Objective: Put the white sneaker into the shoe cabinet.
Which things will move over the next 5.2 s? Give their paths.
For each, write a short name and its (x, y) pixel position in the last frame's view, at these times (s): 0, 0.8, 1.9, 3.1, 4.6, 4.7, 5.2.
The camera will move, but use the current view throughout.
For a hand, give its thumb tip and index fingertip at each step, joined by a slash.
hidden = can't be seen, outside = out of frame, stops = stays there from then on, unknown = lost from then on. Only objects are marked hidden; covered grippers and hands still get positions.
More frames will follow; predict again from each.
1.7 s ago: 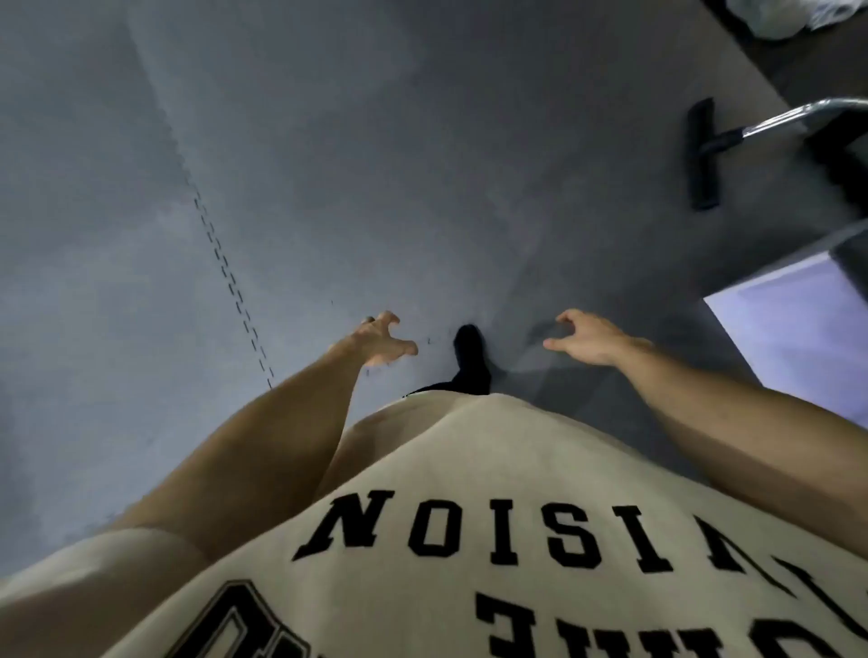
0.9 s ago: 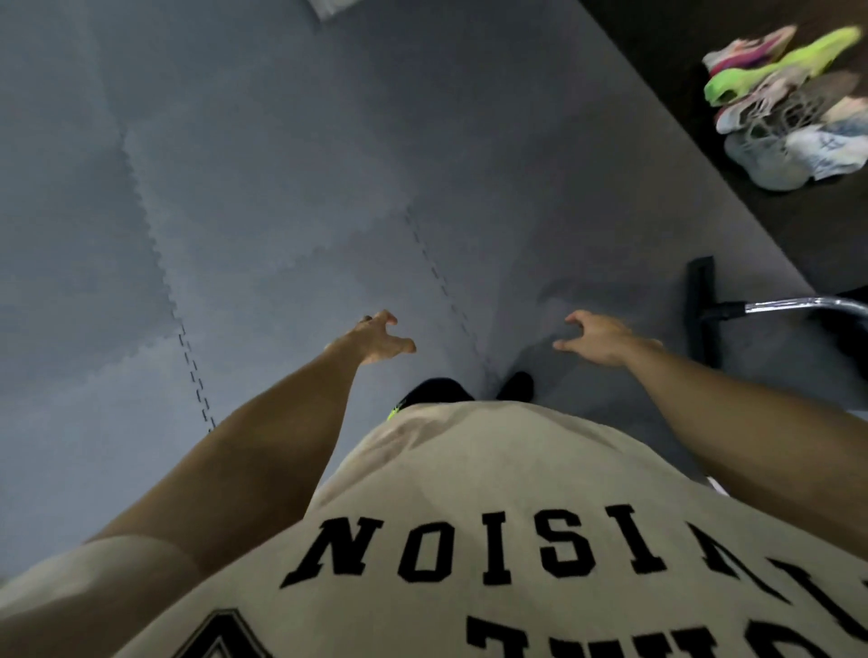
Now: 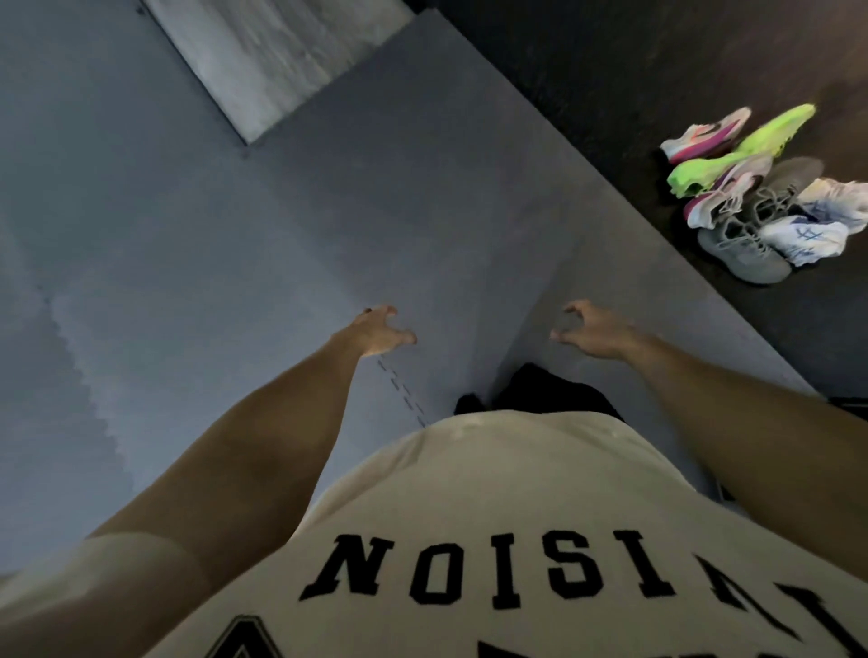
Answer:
white and pink sneaker: (705, 137) (705, 137) (705, 137) (705, 137) (665, 40) (647, 36) (620, 46)
white and pink sneaker: (726, 193) (726, 193) (726, 193) (726, 193) (704, 70) (684, 65) (642, 65)
left hand: (418, 332)/(396, 308) (480, 48)/(456, 51) outside (667, 151)/(671, 140) (637, 73)/(638, 62) (626, 69)/(627, 60) (608, 76)/(610, 67)
right hand: (548, 326)/(565, 303) (589, 55)/(605, 49) outside/(817, 2) (698, 203)/(719, 210) (663, 84)/(676, 82) (651, 78)/(661, 77) (621, 73)/(622, 72)

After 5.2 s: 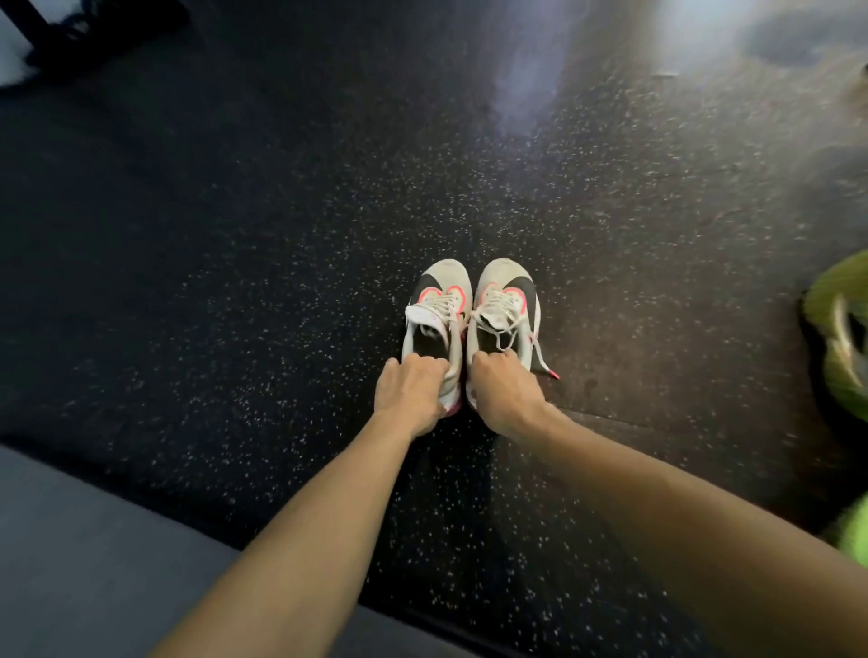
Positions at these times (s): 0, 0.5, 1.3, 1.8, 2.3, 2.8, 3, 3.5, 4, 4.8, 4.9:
neon green sneaker: (856, 532) (856, 532) (856, 532) outside outside (720, 331) (704, 334) (674, 335) (597, 353) (583, 352) (583, 352)
neon green sneaker: (841, 332) (841, 332) (841, 332) (841, 332) (841, 332) outside outside (831, 332) (726, 386) (668, 392) (668, 392)
left hand: (453, 396)/(443, 376) (534, 394)/(533, 337) outside outside (800, 499)/(810, 491) (732, 419)/(722, 398) (712, 413)/(699, 394) (693, 408)/(681, 387) (622, 423)/(614, 389) (719, 426)/(702, 388) (775, 440)/(758, 395)
right hand: (481, 383)/(482, 375) (612, 384)/(634, 311) outside outside outside outside outside (827, 401)/outside (694, 436)/(723, 417) (788, 443)/(803, 406) outside

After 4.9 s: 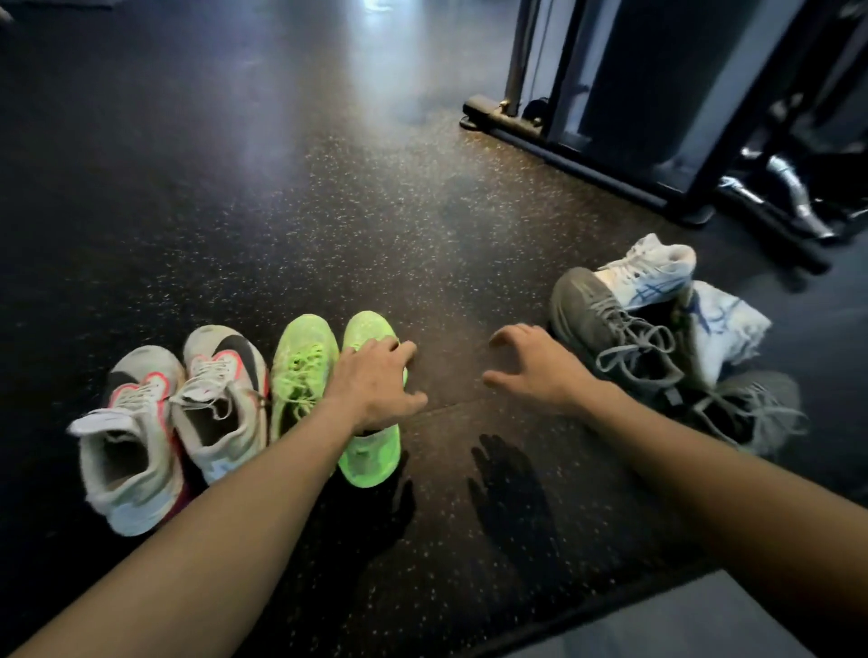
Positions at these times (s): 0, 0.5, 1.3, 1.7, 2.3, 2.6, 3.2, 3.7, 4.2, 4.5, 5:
gray sneaker: (613, 334) (613, 334) (591, 333) (569, 339) (473, 352) (444, 377) (429, 366) stops
gray sneaker: (743, 414) (743, 414) (754, 414) (756, 406) (645, 350) (523, 380) (513, 401) stops
left hand: (425, 391)/(411, 364) (590, 396)/(580, 360) (655, 397)/(645, 380) (615, 395)/(615, 392) (508, 409)/(509, 399) (472, 434)/(468, 426) (495, 391)/(481, 384) (554, 312)/(540, 307) (649, 274)/(636, 263) (675, 265)/(663, 251) (689, 269)/(676, 265)
right hand: (481, 373)/(487, 342) (740, 352)/(741, 334) (674, 441)/(702, 439) (710, 445)/(719, 446) (629, 420)/(621, 400) (542, 438)/(532, 417) (534, 421)/(533, 390) (673, 303)/(680, 285) (798, 258)/(789, 252) (775, 286)/(755, 274) (724, 308)/(705, 281)

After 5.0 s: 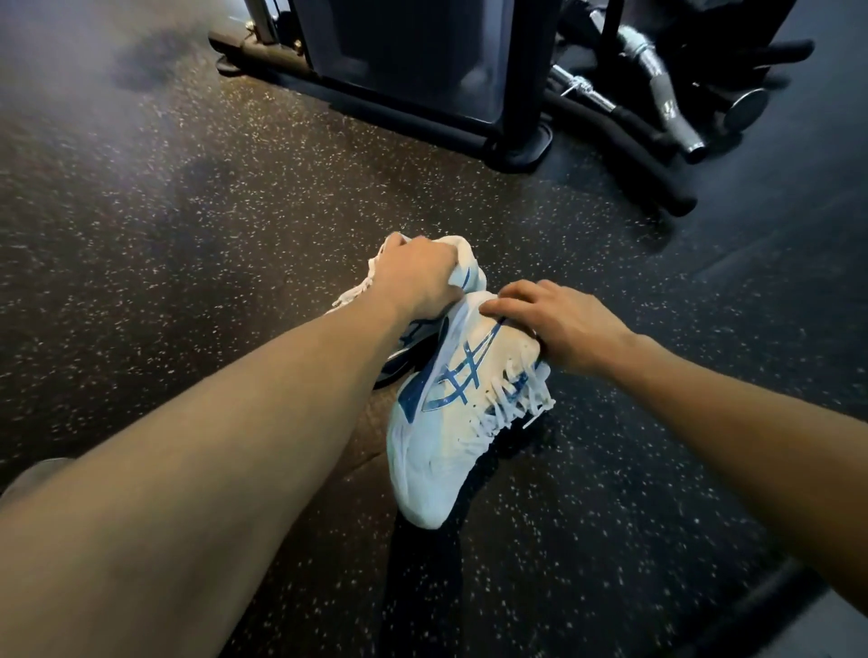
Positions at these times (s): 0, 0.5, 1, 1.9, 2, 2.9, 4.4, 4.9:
white sneaker with blue stripes: (414, 301) (380, 329) (334, 453) (263, 560) (258, 565) (260, 556) hidden hidden
white sneaker with blue stripes: (465, 400) (511, 431) (566, 538) (315, 607) (314, 610) (314, 609) hidden hidden
left hand: (461, 282)/(444, 276) (427, 343)/(424, 337) (322, 499)/(341, 488) outside/(227, 654) outside outside unknown
right hand: (512, 342)/(478, 303) (574, 378)/(570, 364) (638, 489)/(659, 504) (383, 597)/(396, 638) (371, 609)/(388, 639) outside unknown

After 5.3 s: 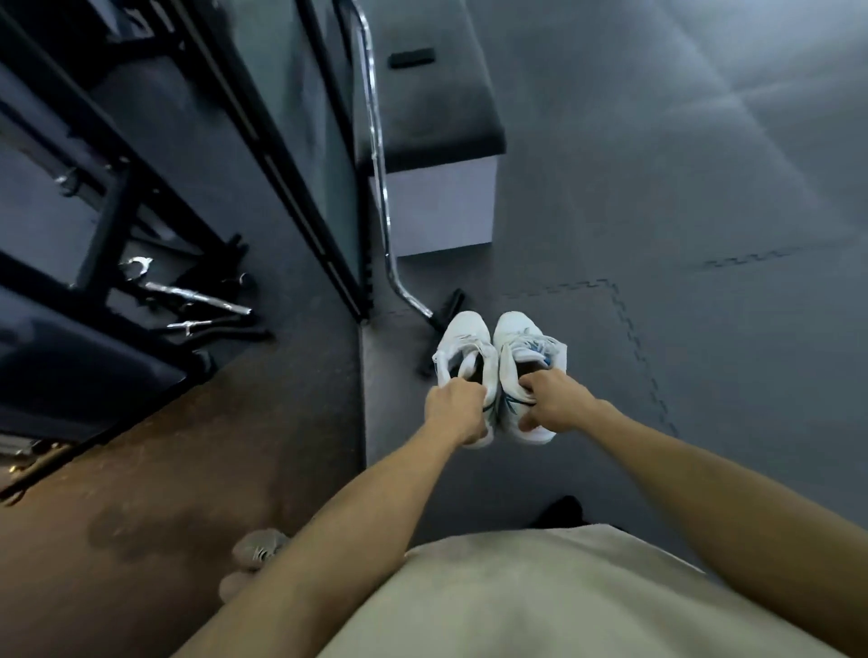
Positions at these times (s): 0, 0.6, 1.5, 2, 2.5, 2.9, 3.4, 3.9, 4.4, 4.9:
white sneaker with blue stripes: (465, 372) (728, 239) outside outside outside outside outside (564, 70) (507, 162) (472, 190)
white sneaker with blue stripes: (528, 372) (794, 253) outside outside outside outside outside (555, 60) (500, 153) (468, 178)
left hand: (492, 417)/(485, 404) (696, 296)/(691, 286) (829, 96)/(824, 90) (799, 21)/(792, 18) outside outside outside/(623, 6) (568, 100)/(562, 106) (508, 182)/(502, 185) (471, 205)/(458, 205)
right hand: (529, 424)/(542, 404) (737, 309)/(754, 295) (863, 98)/outside (830, 16)/(837, 5) outside outside outside (563, 91)/(557, 86) (505, 173)/(495, 175) (472, 195)/(459, 196)

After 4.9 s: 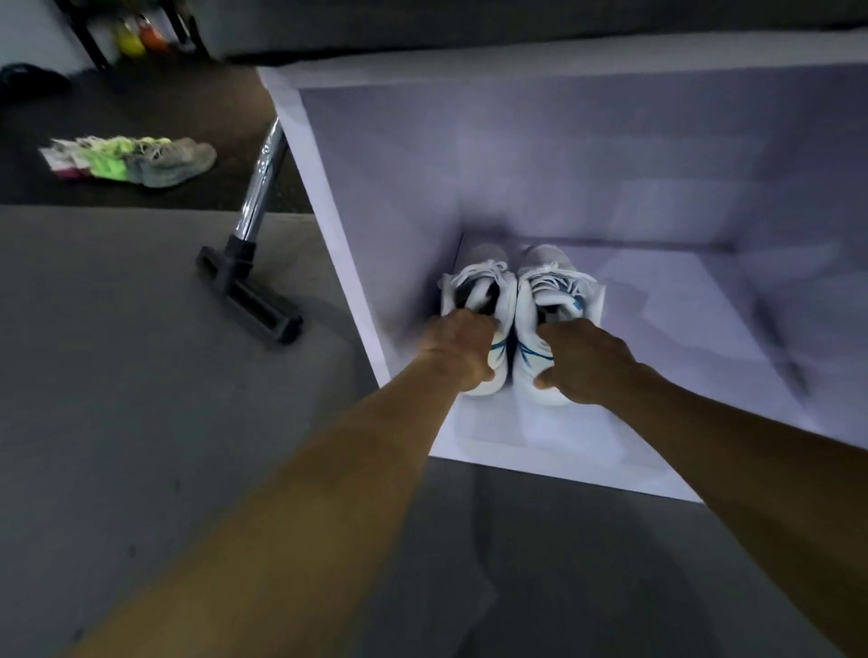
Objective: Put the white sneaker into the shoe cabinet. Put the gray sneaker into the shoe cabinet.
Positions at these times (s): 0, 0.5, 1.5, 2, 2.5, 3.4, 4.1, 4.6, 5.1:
white sneaker with blue stripes: (479, 312) (464, 298) (464, 298) (464, 298) (464, 298) hidden hidden hidden hidden
left hand: (491, 368)/(494, 325) (478, 401)/(487, 319) unknown
right hand: (534, 378)/(540, 339) (541, 406)/(535, 333) unknown

